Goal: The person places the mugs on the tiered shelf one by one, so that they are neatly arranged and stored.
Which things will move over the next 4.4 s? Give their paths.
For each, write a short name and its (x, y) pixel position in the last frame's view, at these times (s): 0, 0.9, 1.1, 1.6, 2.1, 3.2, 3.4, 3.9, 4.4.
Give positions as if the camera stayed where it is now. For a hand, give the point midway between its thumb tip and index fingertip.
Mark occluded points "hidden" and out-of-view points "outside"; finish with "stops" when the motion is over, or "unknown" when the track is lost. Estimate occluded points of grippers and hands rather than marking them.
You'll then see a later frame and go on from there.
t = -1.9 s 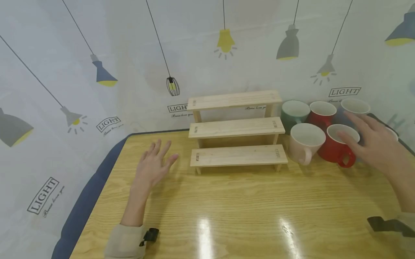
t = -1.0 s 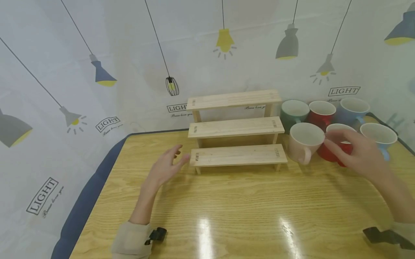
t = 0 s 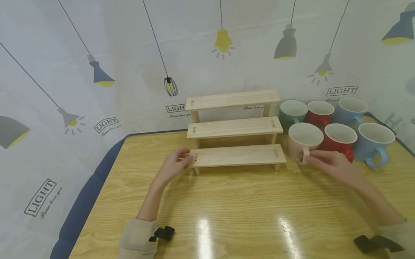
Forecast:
pink mug: (303, 142) (303, 142) (302, 142) (301, 142) (302, 144) (314, 108) (305, 102) (284, 92) (259, 91)
right hand: (300, 157) (294, 156) (296, 156) (304, 150) (310, 145) (334, 111) (326, 106) (306, 93) (280, 87)

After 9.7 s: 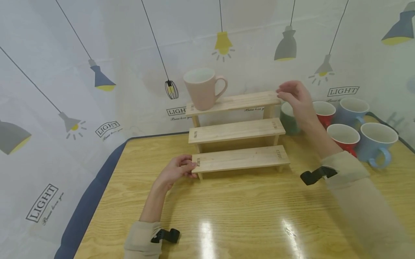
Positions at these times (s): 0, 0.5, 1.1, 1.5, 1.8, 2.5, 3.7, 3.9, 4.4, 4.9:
green mug: (290, 119) (290, 119) (290, 119) (290, 119) (290, 119) (294, 117) (294, 120) (294, 118) (300, 107) (304, 94)
right hand: (277, 91) (292, 103) (298, 118) (299, 124) (293, 127) (288, 127) (298, 124) (300, 122) (310, 113) (317, 101)

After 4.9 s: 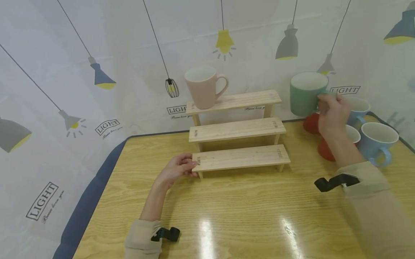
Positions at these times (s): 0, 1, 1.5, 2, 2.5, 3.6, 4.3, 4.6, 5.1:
green mug: (307, 94) (288, 78) (266, 81) (257, 82) (257, 82) (252, 81) stops
right hand: (319, 100) (307, 86) (288, 86) (278, 85) (275, 81) (269, 79) (274, 77) (284, 77) (300, 86)

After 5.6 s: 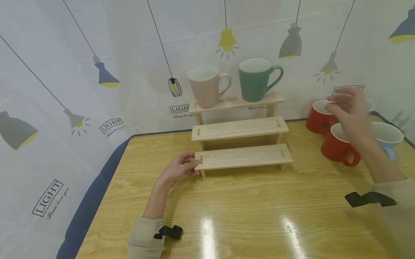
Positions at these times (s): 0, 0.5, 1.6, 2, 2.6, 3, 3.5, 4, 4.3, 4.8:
red mug: (339, 144) (339, 144) (339, 144) (339, 144) (350, 143) (351, 144) (351, 143) (352, 145) (355, 139) (357, 133)
right hand: (325, 99) (345, 116) (354, 142) (345, 150) (336, 156) (337, 156) (341, 153) (347, 151) (352, 147) (351, 141)

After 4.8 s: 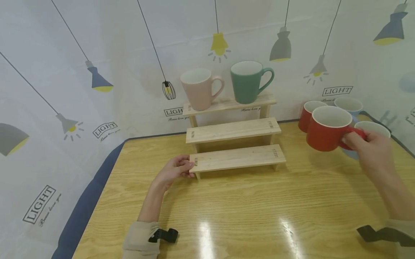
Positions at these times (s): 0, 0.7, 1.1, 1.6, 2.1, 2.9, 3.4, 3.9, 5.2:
red mug: (328, 129) (287, 121) (265, 121) (242, 126) (226, 125) (205, 124) stops
right hand: (340, 140) (297, 126) (277, 125) (254, 128) (241, 129) (223, 123) (218, 121) (220, 120) (233, 115)

